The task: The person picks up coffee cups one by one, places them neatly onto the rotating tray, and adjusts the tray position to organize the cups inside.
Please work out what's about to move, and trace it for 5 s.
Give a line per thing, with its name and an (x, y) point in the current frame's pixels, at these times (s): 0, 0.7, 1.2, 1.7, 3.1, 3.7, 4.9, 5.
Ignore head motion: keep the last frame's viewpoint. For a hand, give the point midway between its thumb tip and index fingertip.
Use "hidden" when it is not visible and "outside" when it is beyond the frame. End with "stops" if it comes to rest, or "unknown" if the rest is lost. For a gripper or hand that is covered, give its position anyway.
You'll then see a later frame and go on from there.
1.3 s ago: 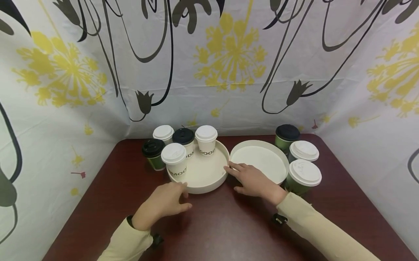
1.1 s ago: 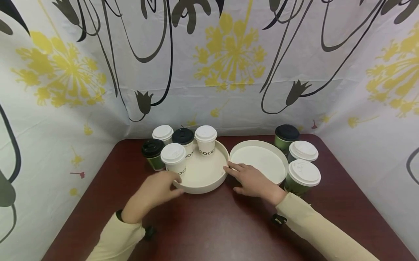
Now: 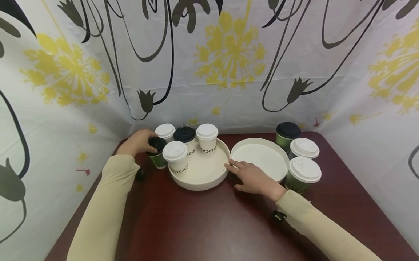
green coffee cup with black lid: (157, 152) (157, 153) (157, 153) (152, 153) (153, 162) (163, 167) (190, 162) (191, 162)
left hand: (160, 143) (161, 144) (161, 144) (155, 144) (157, 153) (168, 158) (195, 156) (196, 156)

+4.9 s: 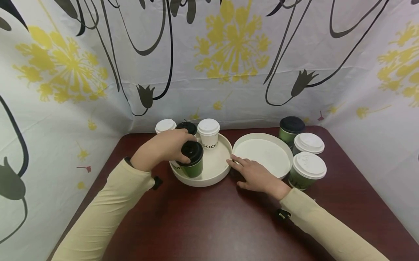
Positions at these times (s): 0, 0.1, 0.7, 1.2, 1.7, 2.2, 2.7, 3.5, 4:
left hand: (197, 152) (198, 153) (201, 156) (202, 159) (203, 160) (203, 159) (202, 158) (207, 154) (232, 187)

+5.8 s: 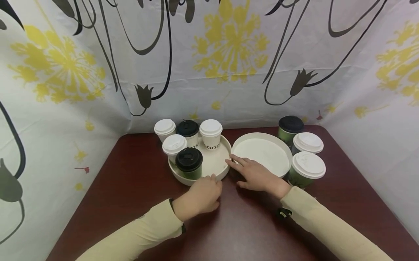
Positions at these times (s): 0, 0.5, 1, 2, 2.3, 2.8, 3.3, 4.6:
green coffee cup with black lid: (190, 163) (186, 162) (183, 161) (181, 160) (181, 160) (181, 159) (179, 158) (177, 154)
left hand: (221, 194) (215, 199) (210, 199) (210, 198) (211, 198) (210, 197) (205, 196) (207, 192)

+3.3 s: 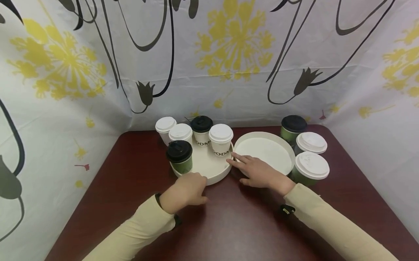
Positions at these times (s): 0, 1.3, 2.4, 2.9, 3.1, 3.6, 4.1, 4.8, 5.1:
left hand: (207, 195) (208, 191) (180, 118) (174, 112) (173, 117) (171, 122) (171, 123) (170, 121) (168, 119)

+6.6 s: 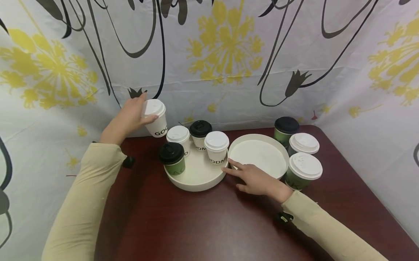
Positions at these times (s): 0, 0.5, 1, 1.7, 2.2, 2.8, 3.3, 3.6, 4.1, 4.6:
white coffee cup with white lid: (155, 118) (164, 115) (175, 117) (186, 128) (192, 136) (193, 146) (195, 153) (196, 158) (197, 165) (197, 167)
left hand: (154, 104) (164, 103) (174, 104) (189, 117) (196, 126) (199, 136) (201, 144) (201, 149) (203, 157) (203, 159)

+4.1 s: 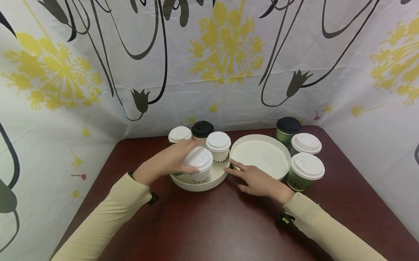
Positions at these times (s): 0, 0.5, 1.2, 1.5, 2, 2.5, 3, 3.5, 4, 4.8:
left hand: (205, 157) (205, 159) (204, 162) (204, 162) (203, 162) (202, 162) (204, 161) (220, 175) (234, 196) (247, 190)
right hand: (235, 177) (235, 177) (235, 177) (235, 177) (235, 177) (235, 177) (235, 177) (235, 177) (235, 177) (267, 159)

